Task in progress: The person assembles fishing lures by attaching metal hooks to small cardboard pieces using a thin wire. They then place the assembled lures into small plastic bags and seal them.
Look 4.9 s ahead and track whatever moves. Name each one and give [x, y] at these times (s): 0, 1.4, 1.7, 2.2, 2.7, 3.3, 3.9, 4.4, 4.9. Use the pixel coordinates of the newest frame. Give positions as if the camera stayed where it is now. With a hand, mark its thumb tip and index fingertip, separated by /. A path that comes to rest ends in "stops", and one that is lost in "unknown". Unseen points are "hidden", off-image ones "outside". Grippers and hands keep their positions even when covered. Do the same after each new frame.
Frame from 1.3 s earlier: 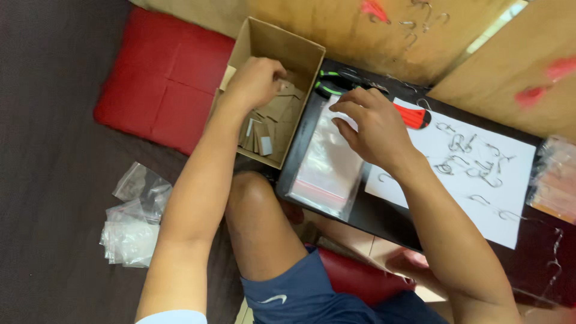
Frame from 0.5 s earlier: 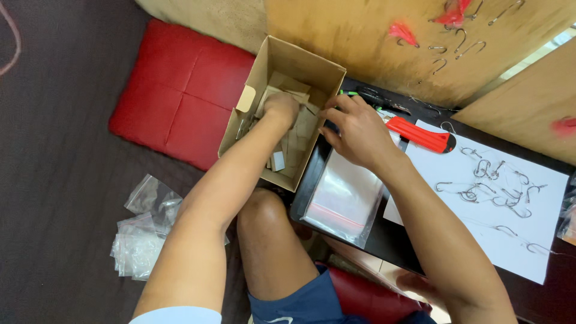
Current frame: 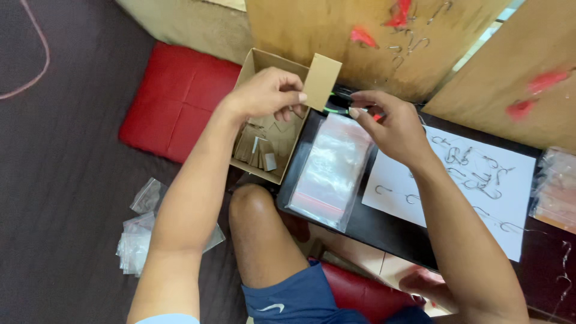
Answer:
small brown cardboard card: [321, 82] [355, 126] [409, 164] [400, 161] [399, 158] [393, 142] [387, 135] [378, 124] [369, 118]
thin wire rig with metal hooks: [510, 228] [500, 193] [500, 203] [492, 201] [486, 202] [485, 201] [478, 194] [469, 195] [443, 187]
left hand: [302, 99]/[306, 102] [356, 121]/[359, 115] [399, 162]/[402, 150] [393, 157]/[391, 146] [391, 153]/[389, 140] [386, 141]/[382, 127] [378, 131]/[377, 111] [372, 119]/[366, 103] [363, 114]/[357, 97]
right hand: [354, 114]/[353, 96] [398, 124]/[398, 122] [413, 131]/[414, 129] [405, 144]/[405, 143] [402, 156]/[401, 148] [396, 156]/[394, 145] [388, 148]/[380, 152] [373, 158]/[369, 146] [377, 162]/[394, 135]

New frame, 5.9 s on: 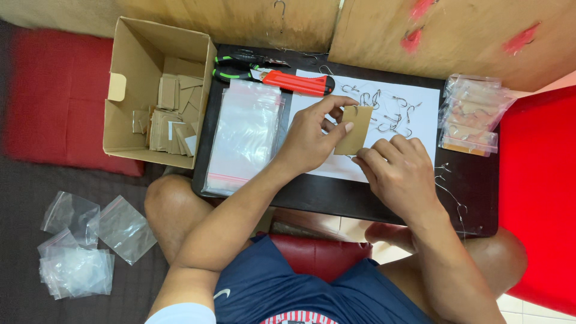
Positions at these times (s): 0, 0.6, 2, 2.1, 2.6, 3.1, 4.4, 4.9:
small brown cardboard card: [355, 130] [345, 122] [355, 158] [356, 160] [354, 173] [358, 178] [366, 142] [353, 124]
thin wire rig with metal hooks: [439, 171] [439, 171] [376, 150] [378, 149] [377, 164] [384, 166] [372, 159] [367, 147]
left hand: [349, 122]/[353, 101] [336, 115]/[341, 93] [354, 152]/[372, 127] [355, 155]/[366, 141] [358, 164]/[370, 159] [360, 165]/[371, 160] [359, 133]/[357, 120] [345, 113]/[338, 108]
right hand: [362, 152]/[364, 155] [365, 152]/[366, 156] [375, 145]/[388, 145] [375, 149]/[389, 145] [380, 168]/[383, 154] [390, 168]/[393, 157] [389, 143]/[379, 132] [364, 149]/[359, 134]

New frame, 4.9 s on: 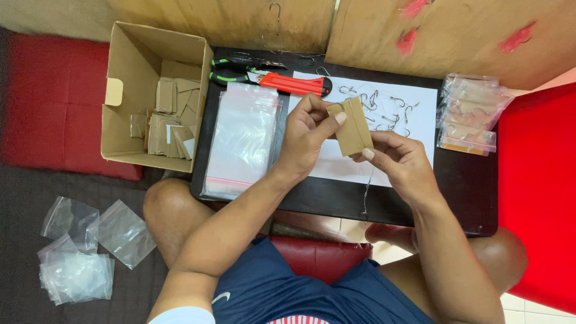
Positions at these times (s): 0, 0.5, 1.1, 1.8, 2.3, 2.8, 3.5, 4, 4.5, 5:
small brown cardboard card: [351, 126] [355, 120] [362, 155] [366, 151] [373, 150] [371, 141] [364, 137] [366, 139] [366, 140] [367, 145]
thin wire rig with metal hooks: [365, 148] [378, 163] [371, 156] [380, 145] [383, 149] [380, 148] [380, 141] [378, 144] stops
left hand: [343, 115]/[335, 110] [344, 116]/[329, 109] [359, 156]/[360, 155] [364, 148]/[370, 143] [366, 144]/[370, 146] [363, 145]/[365, 142] [365, 147]/[362, 147] [363, 144]/[365, 146] [363, 152]/[362, 151] [363, 148]/[358, 155]
right hand: [363, 151]/[357, 136] [373, 136]/[375, 131] [372, 157]/[370, 153] [388, 142]/[386, 140] [391, 152]/[392, 147] [393, 150]/[393, 153] [391, 144]/[394, 145] [388, 152]/[389, 149] [393, 156]/[391, 154] [394, 153]/[391, 150]

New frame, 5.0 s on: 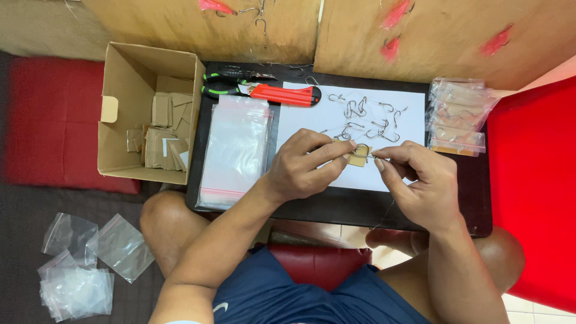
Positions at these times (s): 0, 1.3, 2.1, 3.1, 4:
small brown cardboard card: [353, 152] [352, 151] [345, 146] [329, 131] [326, 129]
thin wire rig with metal hooks: [365, 154] [364, 156] [357, 170] [343, 163] [341, 151]
left hand: [348, 155]/[344, 162] [351, 158]/[343, 166] [342, 138]/[332, 138] [324, 124]/[312, 128] [318, 121]/[305, 124]
right hand: [381, 158]/[378, 155] [380, 160]/[381, 162] [362, 155]/[362, 148] [345, 156]/[342, 169] [341, 155]/[338, 163]

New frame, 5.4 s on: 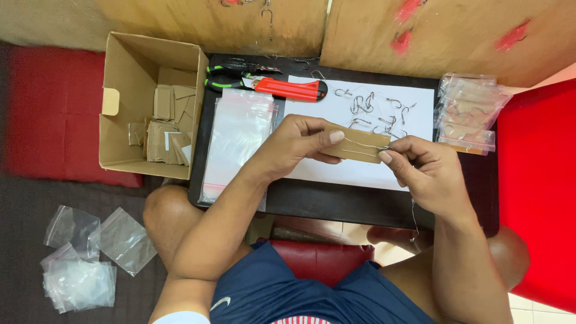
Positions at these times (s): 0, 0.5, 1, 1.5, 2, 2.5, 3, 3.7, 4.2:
small brown cardboard card: [356, 145] [348, 161] [343, 160] [349, 159] [347, 158] [344, 154] [347, 154] [348, 151] [339, 132]
thin wire rig with metal hooks: [378, 149] [371, 160] [368, 153] [367, 147] [367, 145] [364, 154] [363, 154] [358, 155] [341, 136]
left hand: [343, 136]/[349, 133] [343, 158]/[358, 124] [354, 161]/[359, 146] [358, 155]/[360, 143] [357, 153]/[357, 142] [350, 148]/[350, 135] [355, 150]/[354, 137] [359, 142]/[353, 131] [340, 121]/[330, 115]
right hand: [385, 155]/[386, 162] [375, 165]/[379, 174] [380, 158]/[372, 153] [379, 143]/[376, 151] [379, 143]/[374, 147] [373, 147]/[365, 146] [369, 147]/[361, 153] [365, 147]/[358, 151] [355, 148]/[345, 144]

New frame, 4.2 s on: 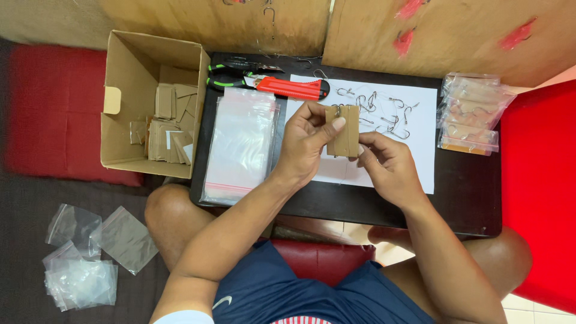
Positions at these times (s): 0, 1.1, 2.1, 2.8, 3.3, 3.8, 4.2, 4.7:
small brown cardboard card: [343, 131] [347, 123] [353, 137] [341, 149] [340, 141] [343, 157] [347, 159] [350, 160]
thin wire rig with metal hooks: [345, 135] [347, 121] [355, 135] [355, 149] [354, 141] [359, 158] [364, 159] [368, 159]
left hand: [344, 120]/[334, 114] [342, 118]/[333, 103] [355, 146]/[347, 106] [347, 156]/[355, 132] [343, 146]/[351, 125] [347, 162]/[358, 144] [352, 164]/[363, 145] [355, 168]/[365, 142]
right hand: [358, 148]/[348, 143] [361, 129]/[358, 121] [380, 136]/[377, 135] [368, 151]/[364, 129] [376, 151]/[373, 149] [381, 148]/[383, 146] [385, 148]/[381, 147] [380, 142]/[378, 142]

